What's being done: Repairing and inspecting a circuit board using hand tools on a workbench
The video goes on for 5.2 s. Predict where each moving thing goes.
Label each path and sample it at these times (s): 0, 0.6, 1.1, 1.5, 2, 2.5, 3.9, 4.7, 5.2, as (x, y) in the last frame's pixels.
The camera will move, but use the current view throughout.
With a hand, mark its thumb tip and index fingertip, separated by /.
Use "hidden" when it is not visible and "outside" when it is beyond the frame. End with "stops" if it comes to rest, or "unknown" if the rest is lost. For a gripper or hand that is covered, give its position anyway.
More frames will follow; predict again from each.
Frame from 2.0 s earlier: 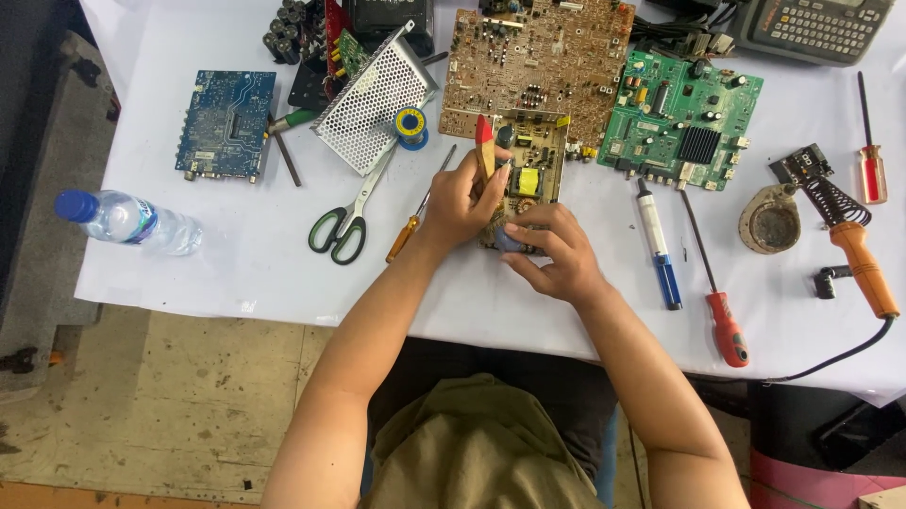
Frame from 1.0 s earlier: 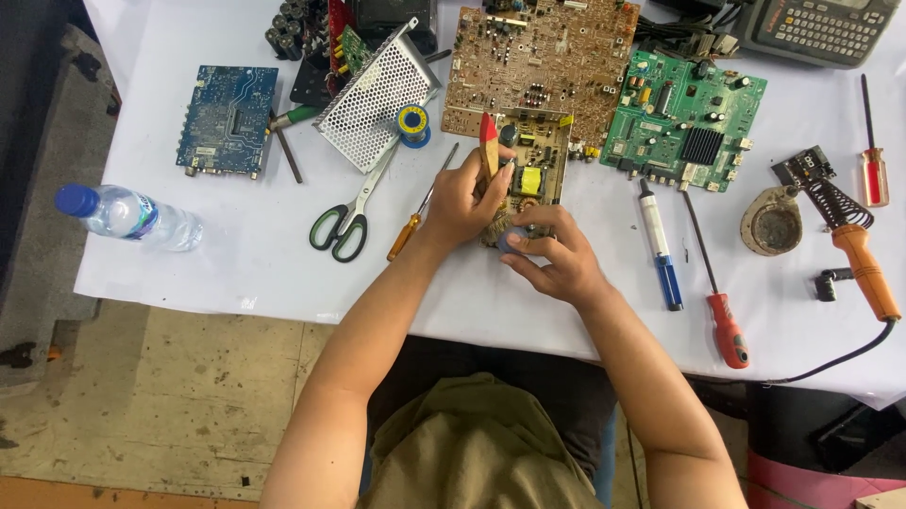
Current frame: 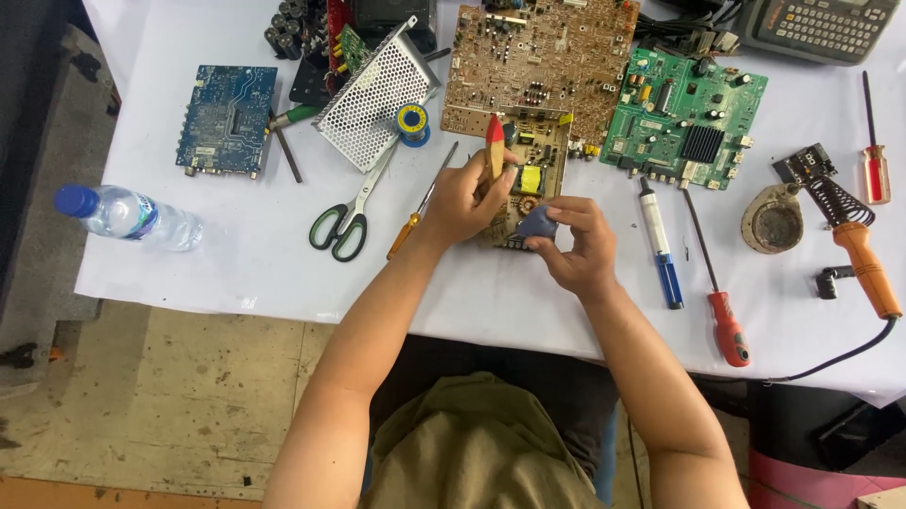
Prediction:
blue-handled screwdriver: (534, 226) (513, 232) (509, 235) (504, 242) (500, 234) (507, 239) (586, 213) (578, 215) (575, 216)
right hand: (528, 239)/(550, 213) (501, 248)/(518, 222) (498, 250)/(511, 226) (493, 255)/(499, 244) (498, 248)/(500, 241) (501, 249)/(504, 238) (603, 215)/(609, 186) (580, 212)/(583, 190) (569, 212)/(570, 193)

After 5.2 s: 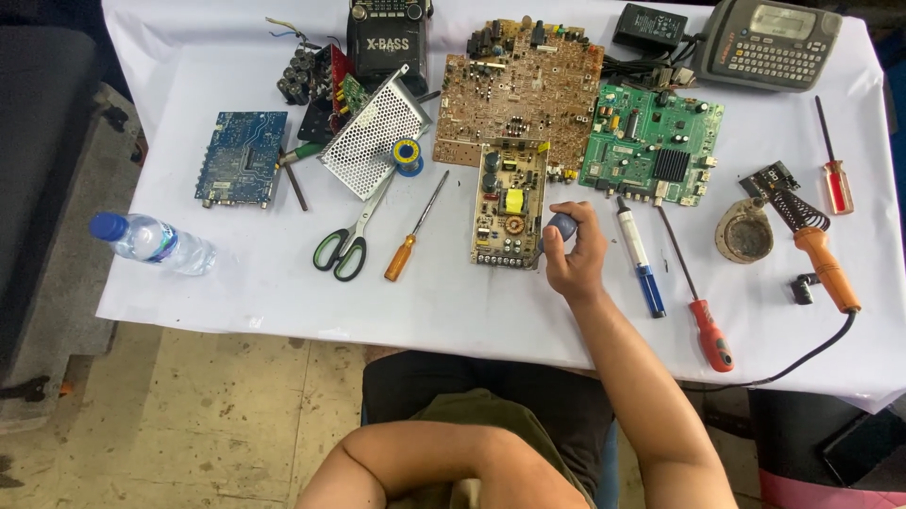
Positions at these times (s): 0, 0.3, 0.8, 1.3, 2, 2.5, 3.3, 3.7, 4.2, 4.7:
red-tipped wooden paintbrush: hidden (533, 301) (486, 196) (477, 202) (470, 195) (470, 192) (469, 190) (470, 190) (471, 190) (497, 214)
blue-handled screwdriver: (558, 230) (558, 226) (563, 219) (551, 220) (536, 225) (525, 241) (529, 251) (534, 248) (529, 244) (561, 243)
left hand: outside (546, 319)/(555, 341) (499, 195)/(504, 205) (492, 196)/(492, 203) (481, 189)/(485, 194) (480, 188)/(484, 193) (482, 188)/(484, 194) (482, 188)/(485, 195) (484, 187)/(484, 198) (506, 209)/(501, 220)
right hand: (552, 227)/(553, 211) (550, 222)/(552, 206) (563, 212)/(563, 197) (541, 216)/(541, 203) (523, 225)/(528, 209) (515, 246)/(511, 230) (507, 253)/(506, 248) (507, 251)/(514, 243) (520, 247)/(506, 238) (545, 237)/(548, 240)

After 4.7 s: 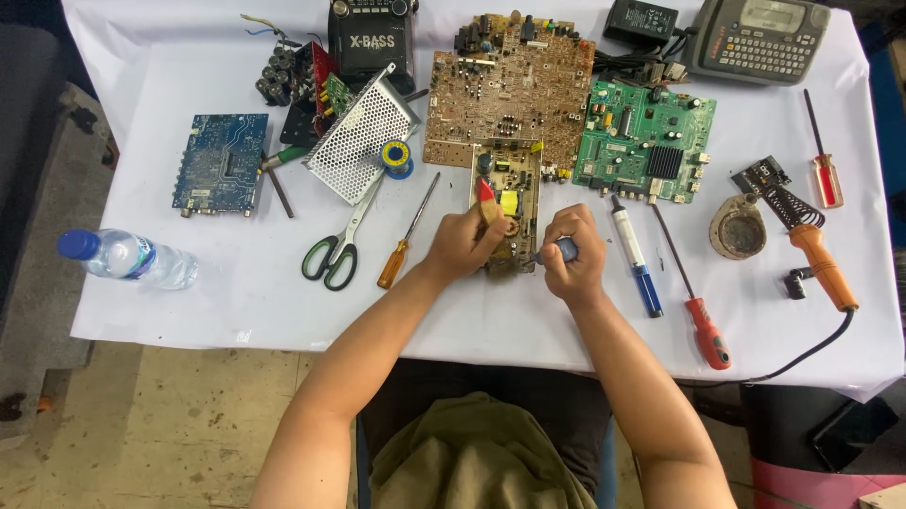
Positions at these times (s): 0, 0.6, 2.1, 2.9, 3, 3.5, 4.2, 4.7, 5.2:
red-tipped wooden paintbrush: (493, 221) (468, 201) stops
blue-handled screwdriver: (561, 250) (538, 250) (516, 253) (513, 259) (513, 257) (519, 254) (521, 251) (515, 262) (513, 262)
left hand: (502, 216)/(497, 226) (483, 199)/(481, 204) stops
right hand: (544, 245)/(546, 247) (524, 261)/(529, 245) (504, 262)/(499, 233) (504, 266)/(495, 244) (515, 260)/(497, 241) (498, 264)/(513, 243) (506, 259)/(517, 239) (505, 265)/(494, 249) (492, 269)/(493, 250)

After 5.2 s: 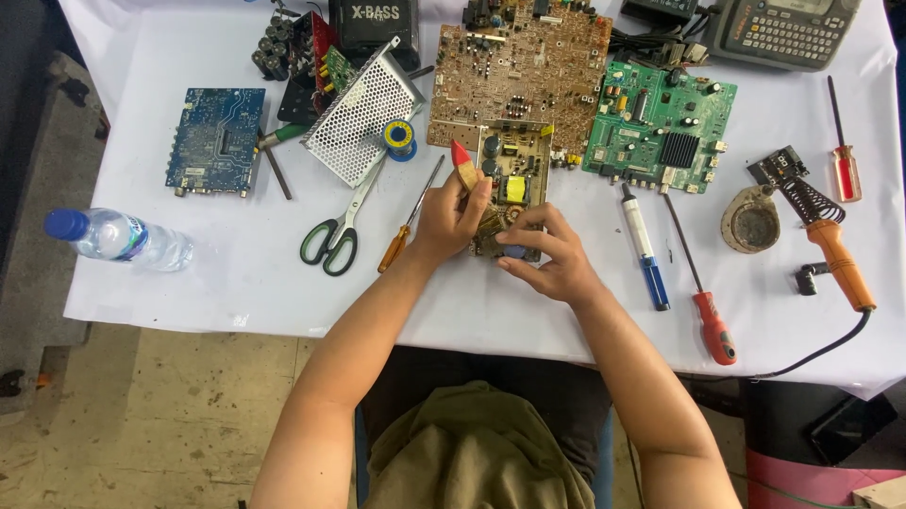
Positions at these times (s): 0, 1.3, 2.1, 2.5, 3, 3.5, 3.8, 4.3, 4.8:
right hand: (497, 259)/(499, 239) (507, 254)/(507, 238) (527, 243)/(519, 229) (513, 246)/(507, 229) (514, 247)/(510, 234) (515, 252)/(493, 235) (507, 259)/(494, 239) (506, 255)/(500, 234) (496, 260)/(513, 238)

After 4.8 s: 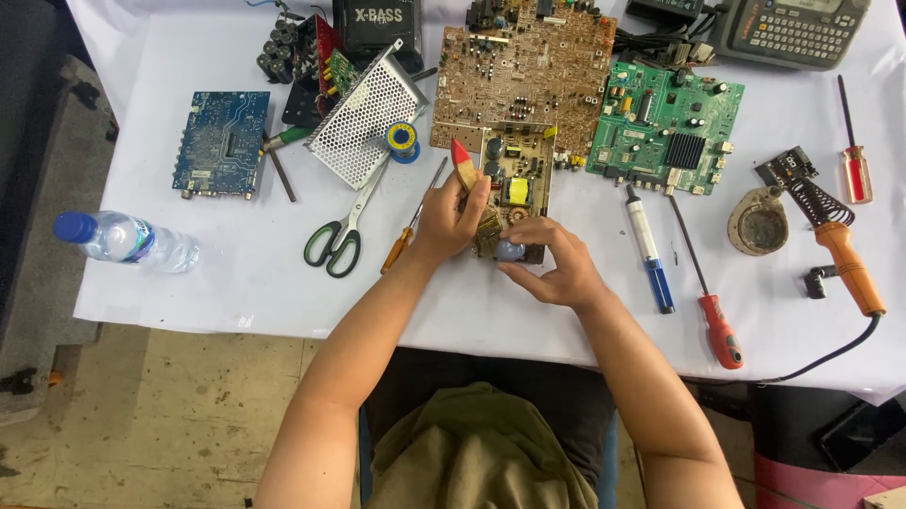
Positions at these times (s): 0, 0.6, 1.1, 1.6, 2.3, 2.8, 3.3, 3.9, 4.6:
red-tipped wooden paintbrush: (470, 181) (461, 178) (468, 181) (466, 179) (494, 203) (466, 180) (458, 179) stops
blue-handled screwdriver: (510, 250) (536, 229) (515, 242) (504, 250) (558, 234) (546, 235) (512, 248) (509, 249) (501, 245)
left hand: (487, 184)/(489, 188) (479, 180)/(483, 187) (485, 182)/(485, 187) (483, 181)/(486, 185) (505, 204)/(501, 211) (486, 184)/(482, 204) (472, 176)/(476, 182) stops
right hand: (500, 263)/(516, 240) (529, 238)/(547, 216) (505, 249)/(514, 229) (500, 261)/(501, 245) (560, 245)/(558, 215) (545, 246)/(544, 219) (501, 260)/(506, 232) (499, 262)/(503, 232) (500, 259)/(501, 243)

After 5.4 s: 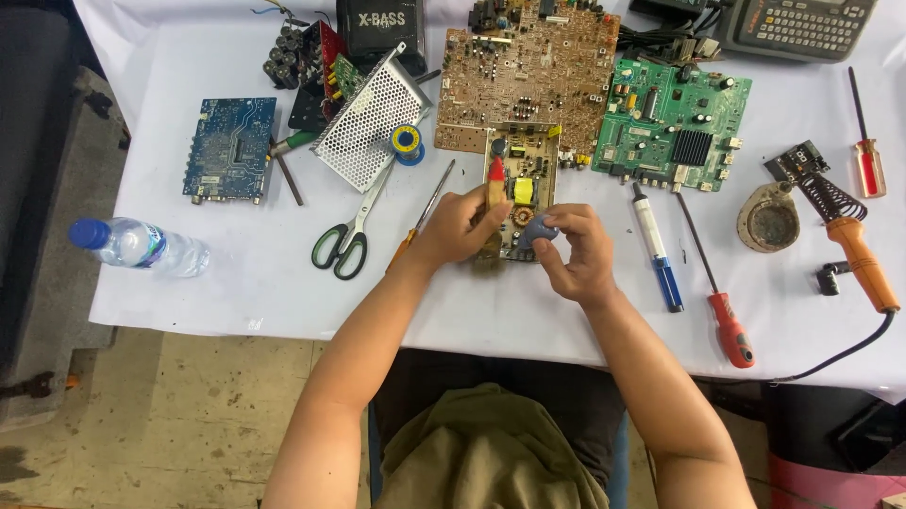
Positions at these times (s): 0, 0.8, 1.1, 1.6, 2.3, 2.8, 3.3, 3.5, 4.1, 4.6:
red-tipped wooden paintbrush: (495, 202) (466, 181) stops
blue-handled screwdriver: (537, 232) (509, 245) (506, 248) (503, 254) (495, 248) (498, 247) (491, 247) (503, 250) (491, 246) (495, 245)
left hand: (505, 204)/(498, 214) (478, 183)/(480, 194) (478, 181)/(482, 191) stops
right hand: (541, 238)/(550, 224) (511, 251)/(510, 239) (508, 255)/(504, 242) (504, 263)/(495, 244) (502, 261)/(495, 251) (500, 262)/(499, 247) (490, 261)/(492, 249) (494, 264)/(507, 246) (498, 261)/(492, 250) (495, 261)/(491, 254)

